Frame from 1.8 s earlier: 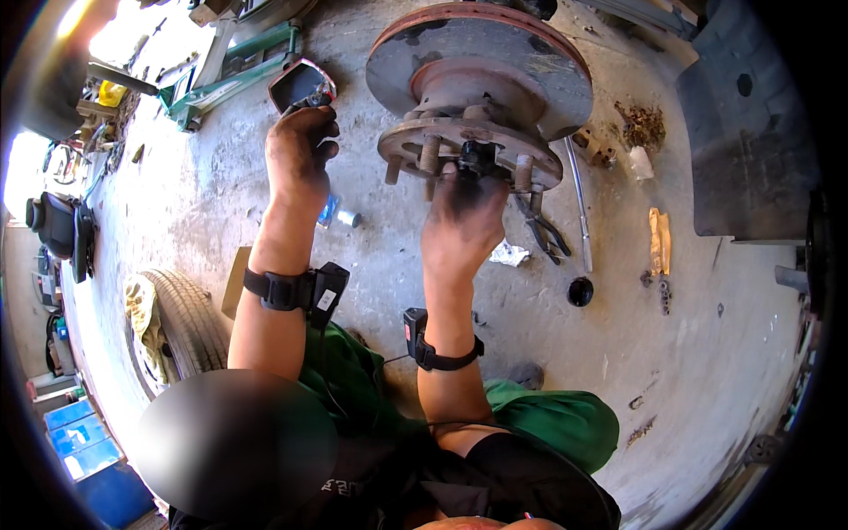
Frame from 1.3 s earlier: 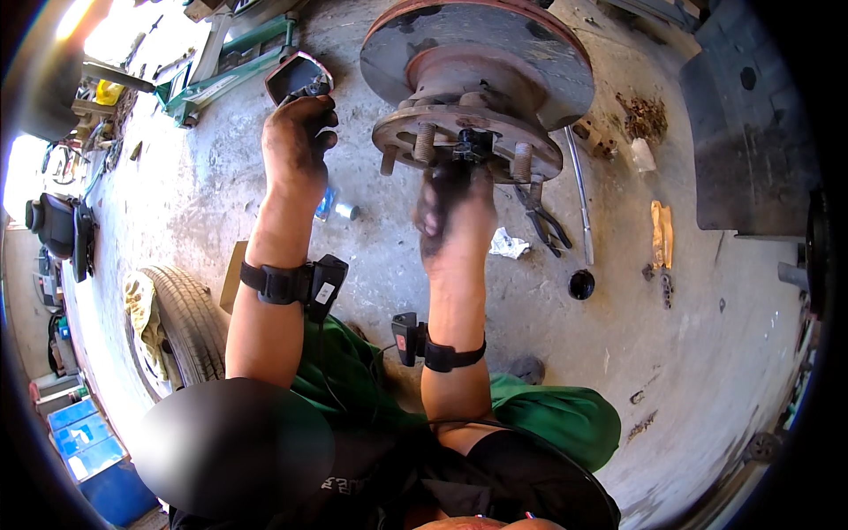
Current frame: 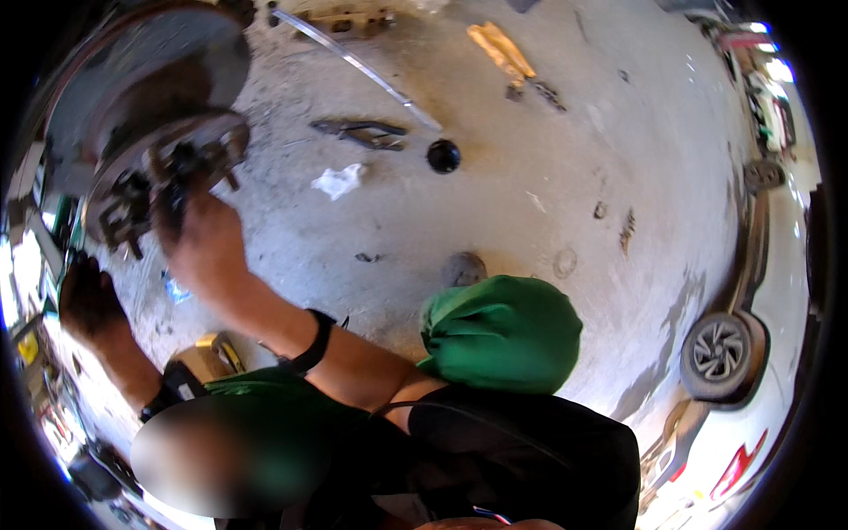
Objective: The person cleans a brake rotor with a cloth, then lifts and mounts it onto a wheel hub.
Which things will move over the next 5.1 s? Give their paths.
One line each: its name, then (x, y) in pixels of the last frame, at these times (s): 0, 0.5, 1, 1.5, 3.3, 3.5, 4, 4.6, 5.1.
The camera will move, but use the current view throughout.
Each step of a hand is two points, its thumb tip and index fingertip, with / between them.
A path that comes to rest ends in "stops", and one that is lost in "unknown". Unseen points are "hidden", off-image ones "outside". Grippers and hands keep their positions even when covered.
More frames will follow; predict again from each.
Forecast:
black socket: (172, 196) (185, 181) (185, 190) (189, 200) hidden hidden (196, 183) (193, 190) (182, 191)
left hand: (71, 275)/(78, 254) (83, 261)/(88, 238) (96, 243)/(97, 227) (96, 239)/(100, 222) (85, 256)/(91, 233) (85, 251)/(89, 231) (105, 248)/(96, 231) (87, 244)/(92, 230) (92, 239)/(97, 226)
right hand: (173, 200)/(184, 171) (160, 197)/(166, 160) (168, 190)/(185, 146) (190, 166)/(185, 179) (157, 184)/(142, 195) (157, 201)/(161, 202) (171, 193)/(189, 165) (175, 193)/(193, 152) (177, 177)/(191, 146)

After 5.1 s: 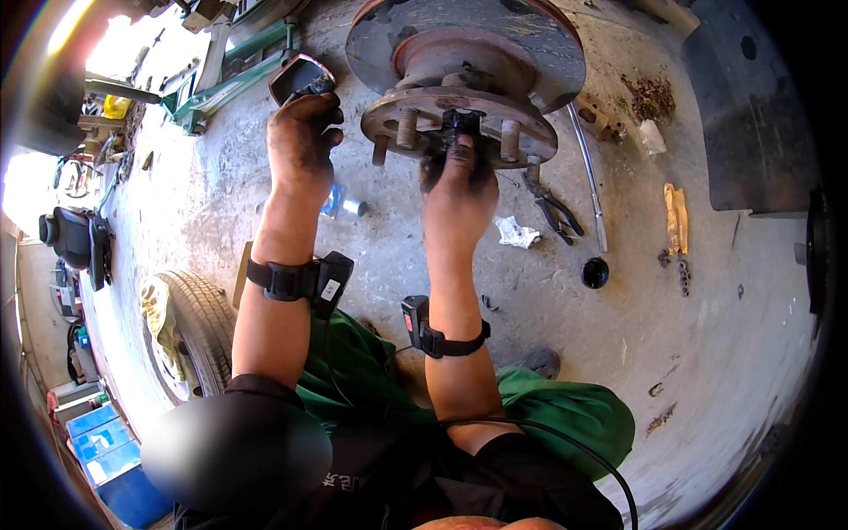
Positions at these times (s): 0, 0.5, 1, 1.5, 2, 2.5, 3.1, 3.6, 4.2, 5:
black socket: (448, 151) (457, 155) (473, 156) hidden hidden hidden hidden (442, 155) (467, 147) hidden
dark hub nut: (461, 123) (461, 124) (463, 124) hidden hidden hidden hidden (447, 122) (481, 113) hidden
left hand: (321, 102)/(333, 98) (324, 103)/(336, 97) (333, 110)/(340, 100) (289, 100)/(311, 92) (287, 105)/(297, 88) (297, 107)/(302, 82) (295, 106)/(300, 88) (325, 119)/(331, 104) (314, 111)/(317, 89) (350, 82)/(352, 79)
right hand: (458, 141)/(477, 128) (476, 143)/(447, 142) (467, 140)/(468, 131) (443, 143)/(456, 130) (416, 124)/(412, 118) (401, 131)/(418, 114) (405, 132)/(387, 131) (453, 148)/(451, 143) (475, 136)/(470, 134) (481, 132)/(495, 137)

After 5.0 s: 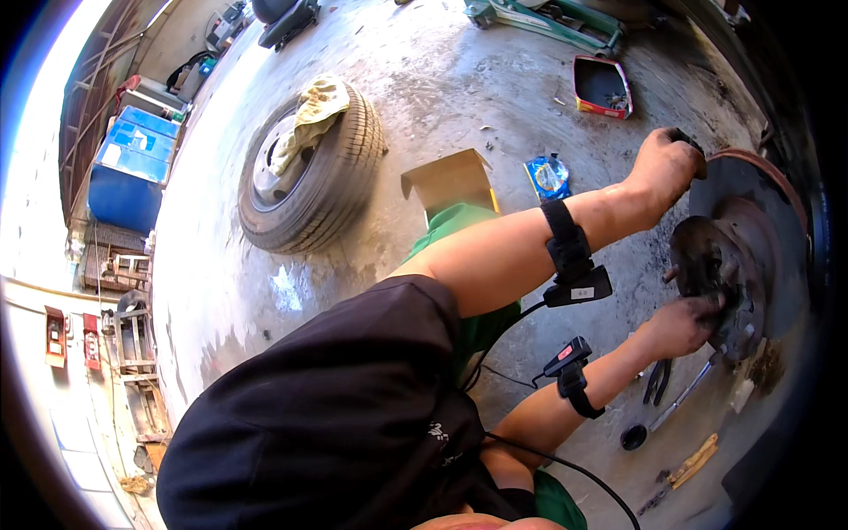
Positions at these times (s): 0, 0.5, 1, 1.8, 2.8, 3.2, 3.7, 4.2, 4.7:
black socket: hidden hidden hidden hidden (702, 288) (694, 287) (691, 268) (701, 283) (687, 246)
dark hub nut: hidden hidden hidden hidden (715, 277) (709, 267) (703, 238) (713, 251) (701, 237)
small greasy metal retainer: (682, 136) (690, 139) (684, 140) (689, 136) (684, 147) (668, 134) (659, 116) (666, 121) hidden
left hand: (694, 166)/(696, 165) (703, 170)/(702, 163) (693, 178)/(700, 166) (706, 167)/(706, 161) (678, 158)/(682, 160) (652, 125)/(658, 135) (634, 143)/(654, 140) (639, 150)/(657, 147) (632, 113)/(639, 106)
right hand: (709, 287)/(706, 296) (711, 296)/(708, 296) (710, 289)/(701, 277) (716, 288)/(714, 299) (708, 281)/(713, 280) (709, 293)/(700, 276) (691, 257)/(706, 267) (708, 266)/(712, 273) (683, 243)/(717, 258)

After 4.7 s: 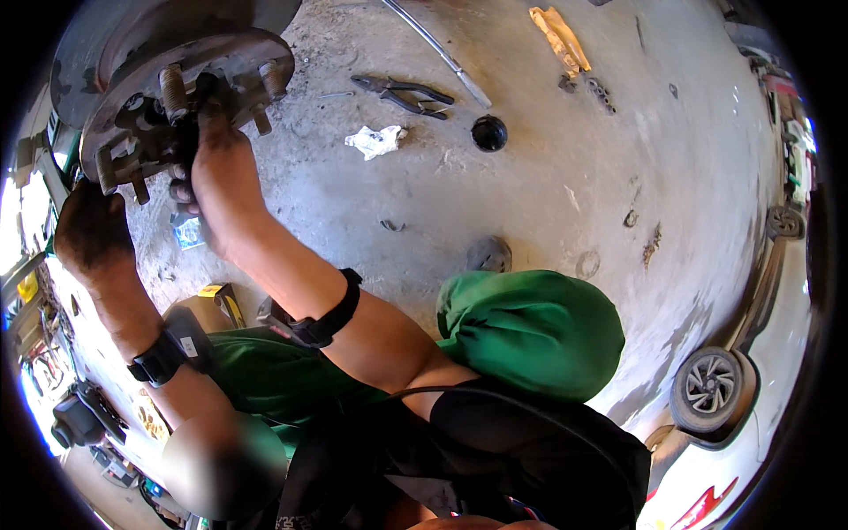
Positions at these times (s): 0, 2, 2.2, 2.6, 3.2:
black socket: (188, 136) (215, 106) (223, 121) (228, 114) (255, 153)
dark hub nut: (199, 95) (221, 79) (237, 71) stops
left hand: (103, 182)/(103, 162) (120, 167)/(126, 153) (112, 166)/(121, 151) stops
right hand: (192, 136)/(207, 80) (215, 89)/(218, 98) (234, 74)/(220, 105) (238, 71)/(209, 93) (260, 126)/(242, 158)

